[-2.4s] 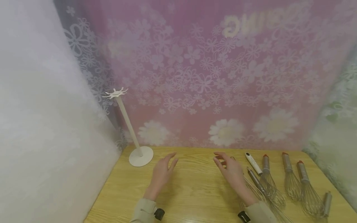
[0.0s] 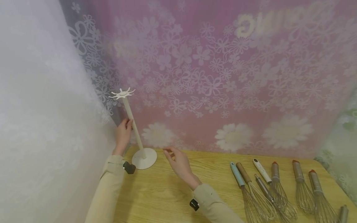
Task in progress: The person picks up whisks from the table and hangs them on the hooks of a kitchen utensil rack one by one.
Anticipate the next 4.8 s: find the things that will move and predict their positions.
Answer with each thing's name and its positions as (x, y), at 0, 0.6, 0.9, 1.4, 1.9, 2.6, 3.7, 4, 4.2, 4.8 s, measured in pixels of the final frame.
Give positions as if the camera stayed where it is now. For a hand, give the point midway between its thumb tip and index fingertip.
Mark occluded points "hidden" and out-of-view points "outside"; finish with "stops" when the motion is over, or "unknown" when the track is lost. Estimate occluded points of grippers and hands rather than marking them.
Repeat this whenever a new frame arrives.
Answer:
white utensil rack with hooks: (136, 131) (135, 131) (138, 134) (142, 138) (149, 142) (150, 143) (155, 145) (158, 145) (160, 145) (165, 146)
left hand: (136, 120) (136, 121) (139, 123) (144, 127) (151, 132) (153, 131) (158, 129) (161, 130) (163, 130) (169, 131)
right hand: (168, 149) (166, 149) (164, 149) (160, 148) (155, 146) (154, 147) (159, 149) (162, 150) (164, 150) (168, 150)

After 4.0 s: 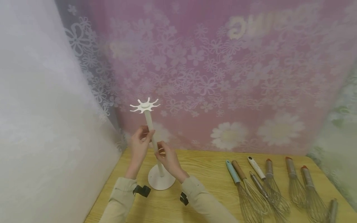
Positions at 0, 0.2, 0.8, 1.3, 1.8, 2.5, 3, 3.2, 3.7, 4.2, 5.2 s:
white utensil rack with hooks: (155, 144) (156, 144) (162, 145) (166, 145) (172, 145) (180, 147) (186, 147) (189, 147) (194, 148) (200, 149) (204, 151)
left hand: (157, 130) (159, 129) (165, 130) (170, 130) (176, 131) (184, 132) (191, 133) (193, 133) (200, 134) (206, 135) (210, 135)
right hand: (158, 149) (160, 149) (165, 149) (170, 150) (175, 150) (183, 152) (189, 152) (191, 153) (197, 154) (202, 155) (207, 156)

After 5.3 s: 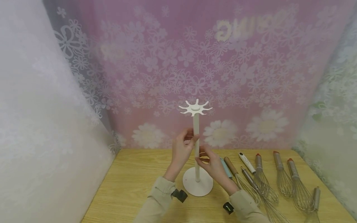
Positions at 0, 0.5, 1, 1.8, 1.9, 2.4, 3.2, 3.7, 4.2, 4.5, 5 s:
left hand: (202, 133) (202, 134) (190, 125) (197, 110) (198, 110) (200, 113) stops
right hand: (199, 154) (199, 154) (199, 153) (199, 154) (199, 154) (199, 154) (199, 154) (199, 154) (205, 149) (216, 147) (223, 157)

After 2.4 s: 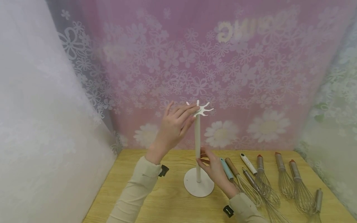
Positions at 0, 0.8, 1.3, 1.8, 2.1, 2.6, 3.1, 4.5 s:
right hand: (200, 155) (200, 155) (200, 154) (206, 149) (217, 148) (224, 157) (227, 166) (224, 160)

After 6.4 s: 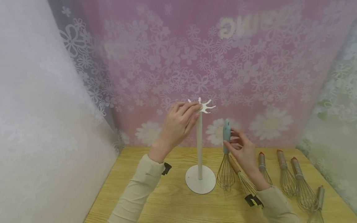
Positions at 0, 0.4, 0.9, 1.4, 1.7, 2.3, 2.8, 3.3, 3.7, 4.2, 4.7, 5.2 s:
whisk with light blue handle: (226, 155) (227, 152) (224, 140) (220, 135) (220, 134) (218, 133) (209, 135) stops
right hand: (230, 135) (231, 132) (226, 120) (221, 115) (219, 114) (216, 115) (213, 118) (212, 118) (213, 117) (215, 116) (221, 118) (231, 125)

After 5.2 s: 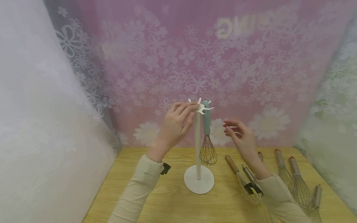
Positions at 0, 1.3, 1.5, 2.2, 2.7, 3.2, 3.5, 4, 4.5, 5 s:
whisk with wooden handle: (241, 178) (241, 178) (241, 178) (241, 178) (239, 177) (240, 176) (239, 175) (240, 173) (238, 169) (235, 166)
right hand: (229, 125) (231, 148) (230, 150) (233, 156) (233, 164) (234, 162) (234, 157) (236, 155) (235, 150) (235, 146)

